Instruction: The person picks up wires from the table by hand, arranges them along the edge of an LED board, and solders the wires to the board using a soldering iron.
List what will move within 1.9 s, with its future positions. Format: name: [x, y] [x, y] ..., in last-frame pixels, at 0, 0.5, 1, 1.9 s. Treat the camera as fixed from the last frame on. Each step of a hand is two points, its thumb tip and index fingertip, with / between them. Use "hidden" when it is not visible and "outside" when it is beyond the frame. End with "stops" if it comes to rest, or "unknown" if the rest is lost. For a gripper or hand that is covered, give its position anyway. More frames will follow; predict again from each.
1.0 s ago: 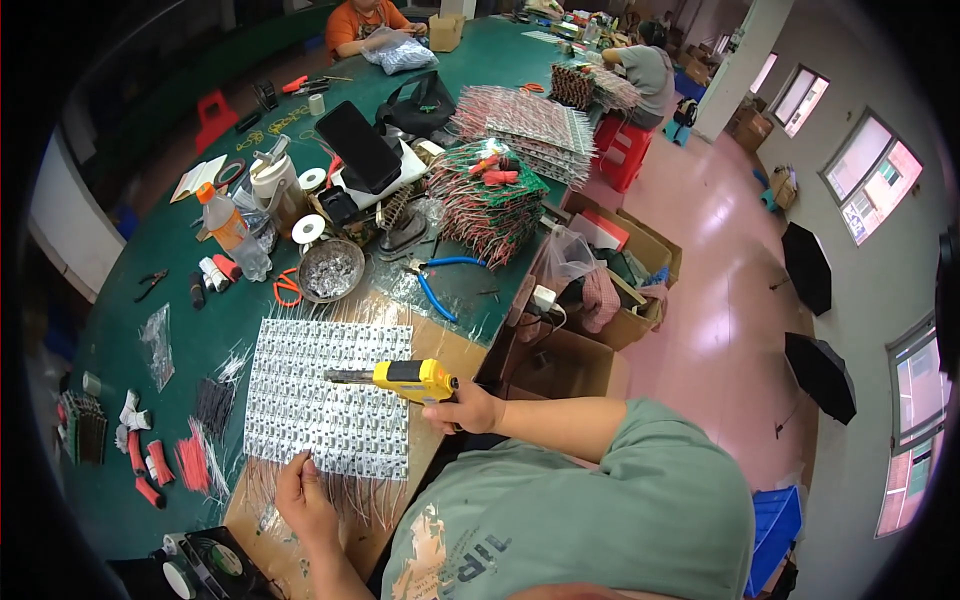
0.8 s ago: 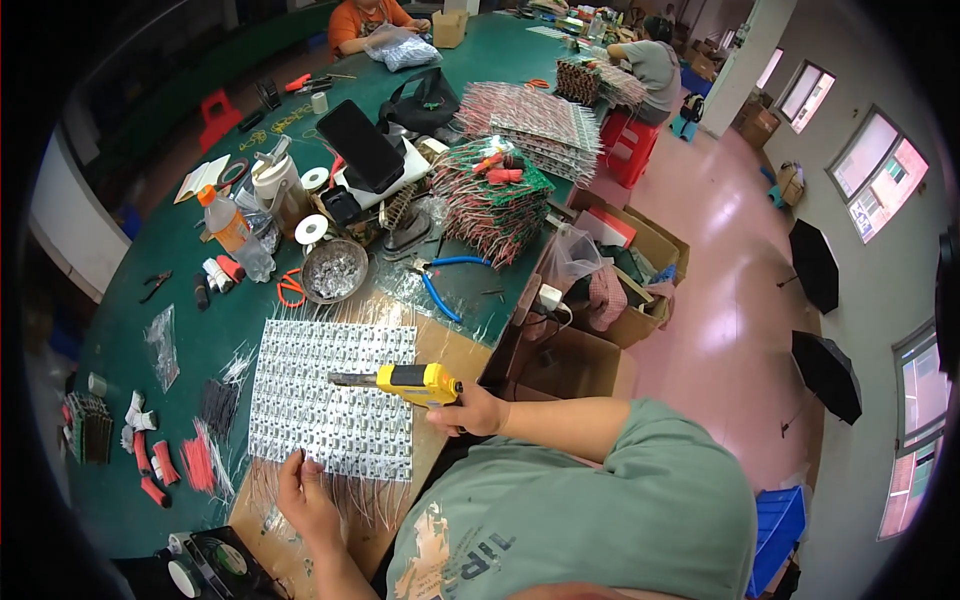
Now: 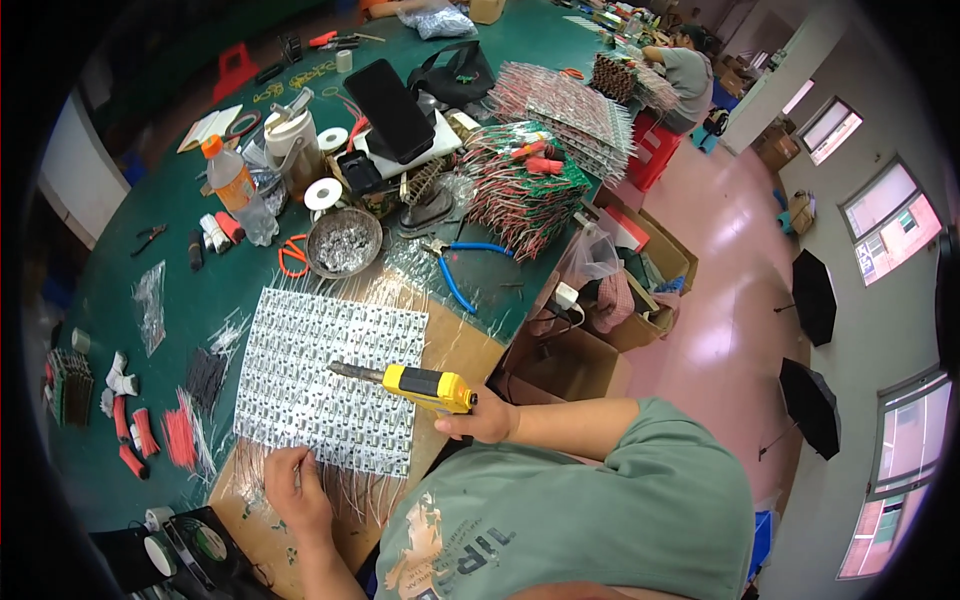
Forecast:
yellow soldering iron gun: [420, 385] [470, 393] [503, 424] [504, 423]
left hand: [307, 459]/[303, 456] [342, 464]/[335, 454] [370, 472]/[365, 458] [373, 472]/[368, 456]
right hand: [436, 429]/[418, 404] [492, 444]/[474, 430] [521, 466]/[493, 439] [517, 466]/[508, 444]

